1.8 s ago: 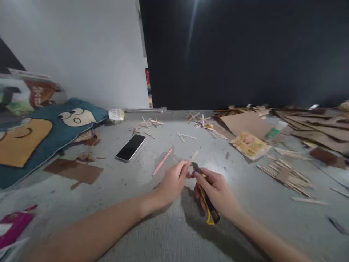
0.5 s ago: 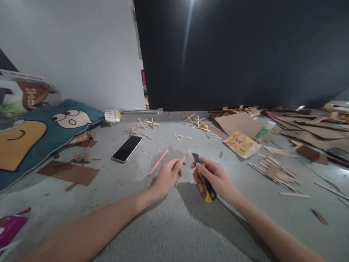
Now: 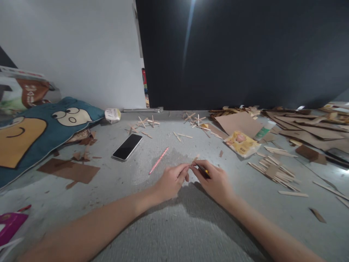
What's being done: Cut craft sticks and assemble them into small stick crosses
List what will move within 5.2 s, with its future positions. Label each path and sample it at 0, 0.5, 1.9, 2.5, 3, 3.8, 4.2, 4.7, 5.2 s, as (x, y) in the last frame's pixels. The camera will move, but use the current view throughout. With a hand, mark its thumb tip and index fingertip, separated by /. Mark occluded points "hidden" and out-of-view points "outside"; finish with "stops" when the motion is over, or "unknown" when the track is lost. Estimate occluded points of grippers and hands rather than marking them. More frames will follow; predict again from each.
yellow and black utility knife: (203, 171) (198, 170) (209, 167) (208, 165) (206, 178) (210, 193) (208, 195) (206, 195) (197, 195)
wooden craft stick: (193, 163) (193, 160) (187, 160) (192, 170) (188, 158) (191, 160) (190, 162) (189, 160) (186, 158)
left hand: (188, 167)/(191, 178) (188, 168)/(189, 179) (188, 162)/(191, 167) (192, 171)/(196, 177) (186, 164)/(186, 174) (184, 174)/(187, 176) (178, 180)/(186, 178) (181, 176)/(186, 176) (185, 164)/(184, 175)
right hand: (193, 167)/(191, 168) (192, 168)/(189, 168) (199, 163)/(199, 160) (197, 162)/(198, 166) (198, 167)/(201, 178) (192, 171)/(193, 182) (190, 172)/(194, 184) (189, 169)/(190, 181) (186, 168)/(183, 178)

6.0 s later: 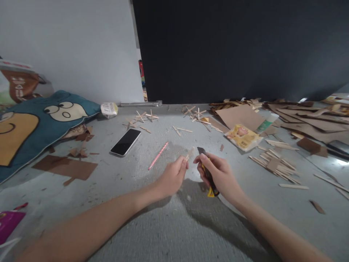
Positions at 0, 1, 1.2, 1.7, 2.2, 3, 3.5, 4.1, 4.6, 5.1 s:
yellow and black utility knife: (208, 175) (206, 163) (205, 164) (209, 164) (204, 167) (204, 166) (203, 167) (203, 171) (196, 166) (194, 161)
wooden craft stick: (189, 155) (192, 158) (191, 157) (190, 156) (190, 164) (184, 157) (184, 156) (185, 159) (190, 155) (191, 154)
left hand: (188, 161)/(186, 172) (190, 165)/(193, 170) (189, 163)/(191, 162) (188, 161)/(186, 165) (191, 161)/(187, 169) (186, 155)/(183, 164) (194, 161)/(192, 161) (190, 158)/(188, 164) (187, 156)/(185, 167) (186, 156)/(185, 167)
right hand: (197, 156)/(195, 164) (196, 162)/(194, 163) (195, 163)/(194, 164) (196, 161)/(195, 157) (193, 164)/(192, 168) (192, 163)/(198, 175) (191, 164)/(197, 175) (193, 168)/(194, 167) (191, 167)/(190, 167) (194, 162)/(187, 162)

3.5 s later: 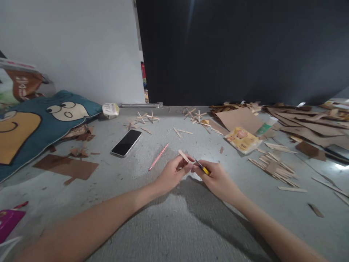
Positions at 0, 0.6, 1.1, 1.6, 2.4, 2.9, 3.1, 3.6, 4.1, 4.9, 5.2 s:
yellow and black utility knife: (203, 168) (203, 172) (196, 167) (194, 163) (194, 163) (195, 164) (194, 163) (196, 161) (202, 163) stops
wooden craft stick: (184, 157) (186, 161) (191, 157) (192, 156) (192, 156) (192, 157) (192, 157) (191, 155) (191, 162) (189, 163) (188, 161)
left hand: (194, 163)/(192, 162) (191, 159)/(188, 165) (188, 157)/(185, 168) (187, 157)/(186, 168) (188, 158)/(186, 169) (188, 158)/(186, 170) (188, 158)/(185, 170) (186, 157)/(188, 166) (189, 162)/(189, 170) (190, 161)/(189, 171) (189, 158)/(187, 166)
right hand: (192, 166)/(197, 177) (193, 170)/(194, 168) (192, 169)/(190, 168) (194, 163)/(188, 163) (194, 164)/(186, 163) (194, 164)/(188, 165) (194, 164)/(189, 166) (196, 164)/(190, 164) (194, 161)/(195, 162) (191, 161)/(199, 170) (194, 161)/(198, 169)

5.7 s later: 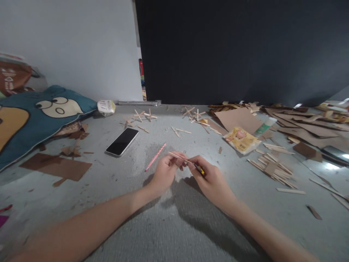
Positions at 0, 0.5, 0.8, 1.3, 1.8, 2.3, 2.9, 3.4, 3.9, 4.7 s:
yellow and black utility knife: (200, 170) (195, 161) (191, 163) (202, 161) (200, 162) (201, 161) (202, 168) (193, 164) stops
wooden craft stick: (179, 156) (178, 148) (181, 148) (187, 165) (179, 159) (175, 152) (184, 155) (193, 157) stops
left hand: (185, 156)/(186, 160) (183, 156)/(180, 166) (182, 156)/(184, 164) (187, 165)/(186, 176) (194, 163)/(190, 166) (188, 156)/(185, 161) (185, 156)/(183, 165) (186, 158)/(187, 169) (188, 160)/(189, 169) (191, 161)/(189, 171)
right hand: (190, 165)/(190, 167) (196, 166)/(189, 159) (193, 169)/(185, 160) (195, 160)/(197, 166) (193, 160)/(199, 170) (194, 160)/(196, 168) (193, 165)/(186, 159) (196, 167)/(185, 160) (197, 164)/(186, 162) (199, 165)/(186, 164)

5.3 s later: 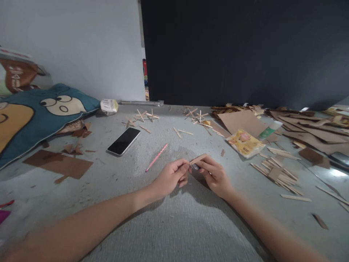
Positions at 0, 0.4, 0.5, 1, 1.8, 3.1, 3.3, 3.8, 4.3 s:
yellow and black utility knife: (196, 167) (196, 168) (196, 168) (196, 168) (194, 170) (192, 170) (193, 169) (193, 171) (194, 174)
wooden craft stick: (197, 159) (197, 160) (197, 160) (197, 160) (193, 162) (191, 163) (191, 162) (192, 164) (193, 168)
left hand: (192, 163)/(190, 174) (192, 162)/(187, 175) (192, 162)/(187, 174) (192, 162)/(187, 175) (192, 168)/(185, 178) (186, 173)/(192, 177) (187, 173)/(193, 177) (186, 175)/(189, 182) (188, 176)/(190, 184)

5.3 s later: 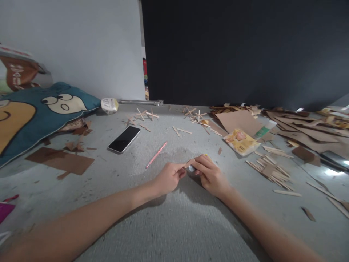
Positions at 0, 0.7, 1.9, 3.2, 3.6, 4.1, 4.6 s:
yellow and black utility knife: (193, 169) (193, 167) (200, 169) (191, 168) (186, 161) (183, 166) (181, 166)
wooden craft stick: (189, 164) (189, 160) (186, 162) (182, 159) (178, 164) (175, 160) (176, 160)
pink patterned pen: (156, 155) (156, 155) (156, 155) (153, 154) (153, 153) (150, 152) (150, 151)
left hand: (185, 172)/(180, 179) (192, 168)/(190, 179) (185, 160)/(184, 164) (182, 166)/(178, 173) (174, 161)/(174, 167) (173, 161)/(171, 166) (172, 162)/(168, 168)
right hand: (196, 168)/(183, 163) (196, 166)/(183, 165) (195, 167)/(194, 171) (192, 174)/(184, 170) (190, 169)/(185, 159) (190, 176)/(182, 162) (187, 175)/(181, 162)

